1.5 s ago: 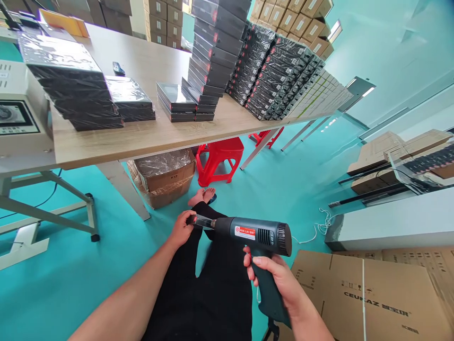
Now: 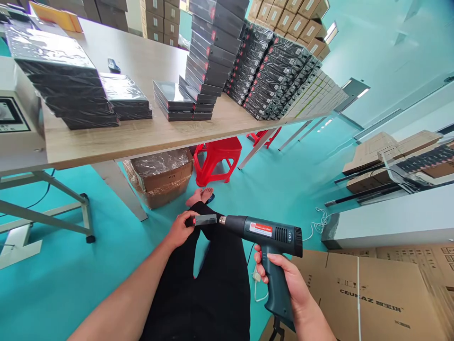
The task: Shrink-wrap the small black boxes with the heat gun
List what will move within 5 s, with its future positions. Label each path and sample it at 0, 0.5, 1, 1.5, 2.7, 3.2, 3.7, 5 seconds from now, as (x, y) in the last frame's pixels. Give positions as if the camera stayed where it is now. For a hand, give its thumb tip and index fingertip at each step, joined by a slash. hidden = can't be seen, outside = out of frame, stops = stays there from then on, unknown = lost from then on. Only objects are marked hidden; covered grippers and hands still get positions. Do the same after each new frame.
dark teal heat gun: (268, 235) (263, 233) (238, 239) (242, 237) (250, 233) (235, 235) (239, 268) (228, 241)
small black box in shrink film: (205, 220) (204, 222) (193, 225) (196, 226) (194, 219) (185, 227) (180, 229) (180, 224)
left hand: (193, 225)/(201, 217) (192, 228)/(200, 219) (191, 229)/(200, 221) (190, 230)/(200, 221) (186, 229)/(191, 219) (179, 223)/(181, 220) (173, 216)/(182, 213) (171, 214)/(177, 218)
right hand: (269, 254)/(258, 247) (262, 253)/(252, 247) (240, 263)/(231, 254) (234, 264)/(227, 255) (249, 255)/(242, 247) (234, 263)/(225, 252) (247, 305)/(233, 294) (223, 266)/(215, 258)

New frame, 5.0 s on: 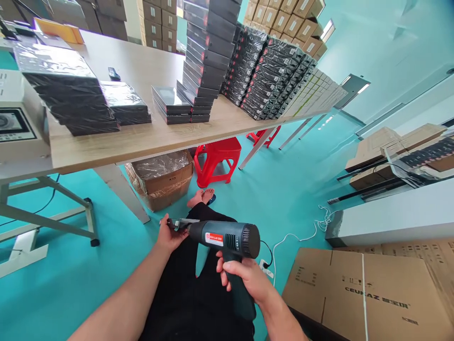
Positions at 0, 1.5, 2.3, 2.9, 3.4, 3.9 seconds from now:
dark teal heat gun: (227, 239) (247, 247) (239, 237) (232, 226) (229, 221) (242, 220)
small black box in shrink film: (181, 224) (185, 225) (183, 227) (219, 256) (218, 258) (208, 248)
left hand: (171, 214)/(177, 218) (173, 215)/(186, 220) (176, 215)/(185, 221) (216, 229)/(221, 243) (212, 233)/(217, 243) (204, 226)/(210, 235)
right hand: (222, 263)/(215, 255) (245, 268)/(237, 262) (236, 257)/(231, 249) (220, 250)/(222, 235) (217, 240)/(217, 234) (232, 234)/(231, 229)

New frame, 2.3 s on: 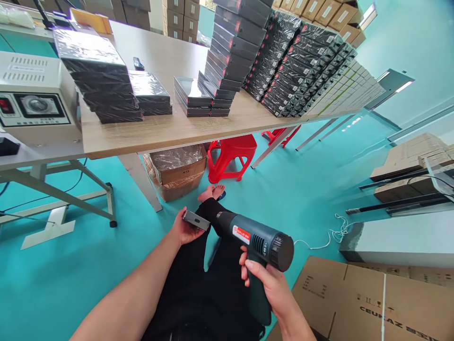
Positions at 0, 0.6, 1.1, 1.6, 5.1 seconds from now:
dark teal heat gun: (255, 240) (249, 227) (245, 221) (258, 222) hidden
small black box in shrink film: (196, 221) (231, 255) (229, 256) (220, 245) (189, 80)
left hand: (190, 208)/(198, 215) (229, 227)/(233, 242) (224, 231)/(229, 241) (217, 222)/(223, 232) outside
right hand: (252, 260)/(245, 250) (235, 250)/(237, 235) (232, 239)/(231, 232) (247, 235)/(246, 230) unknown

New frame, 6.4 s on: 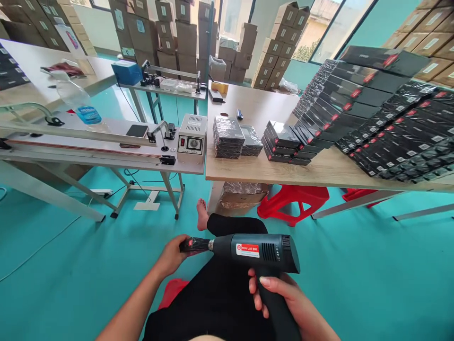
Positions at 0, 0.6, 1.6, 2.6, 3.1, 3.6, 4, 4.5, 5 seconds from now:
dark teal heat gun: (259, 252) (258, 245) (267, 267) (254, 248) (249, 239) (244, 240) (231, 248) (263, 262) (288, 254)
small black box in shrink film: (194, 242) (193, 240) (175, 233) (194, 241) (196, 244) (187, 235) (192, 237) (194, 232) (209, 243)
right hand: (263, 276)/(252, 273) (259, 268)/(248, 265) (281, 299)/(261, 294) unknown

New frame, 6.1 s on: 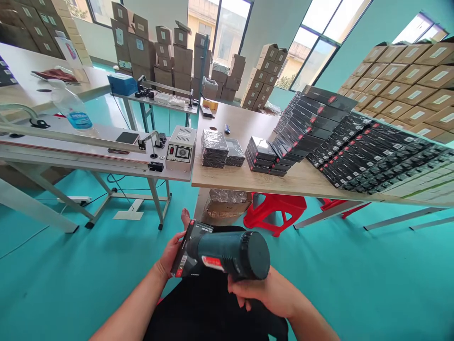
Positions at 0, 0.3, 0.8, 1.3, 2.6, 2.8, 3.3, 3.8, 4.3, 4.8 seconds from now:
dark teal heat gun: (231, 254) (222, 284) (251, 229) (242, 239) (252, 228) (240, 255) (239, 259) (242, 254) (233, 249) (230, 247)
small black box in shrink film: (190, 249) (192, 249) (191, 251) (188, 248) (189, 244) (187, 243) (180, 230) (179, 234) (172, 232) (172, 233)
left hand: (190, 234)/(197, 239) (189, 235)/(197, 238) (185, 235)/(196, 238) (183, 234)/(194, 237) (183, 230)/(198, 230) (181, 228)/(195, 228) (169, 222)/(182, 217) (167, 225)/(179, 220) stops
right hand: (237, 284)/(230, 280) (234, 314)/(230, 314) (248, 249)/(241, 244) (247, 268)/(239, 263) (252, 251)/(244, 246) (249, 294)/(238, 283) (247, 293)/(236, 282) (237, 281)/(229, 271) (231, 282)/(223, 271) (226, 280)/(217, 270)

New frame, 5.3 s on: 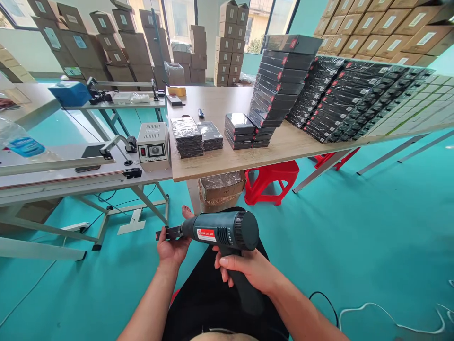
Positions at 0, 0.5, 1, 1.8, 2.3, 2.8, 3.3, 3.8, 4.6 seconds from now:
dark teal heat gun: (221, 230) (236, 232) (245, 228) (248, 246) (244, 245) (242, 230) (235, 222) (229, 257) (233, 257)
small black box in shrink film: (172, 232) (180, 228) (178, 229) (174, 231) (178, 232) (183, 241) (183, 244) (177, 239) (174, 236)
right hand: (225, 263)/(217, 253) (240, 257)/(232, 251) (246, 250)/(237, 245) (255, 274)/(242, 267) (248, 274)/(237, 266) (246, 255)/(235, 250) (238, 243)/(228, 239) (241, 287)/(231, 277) (241, 286)/(230, 278)

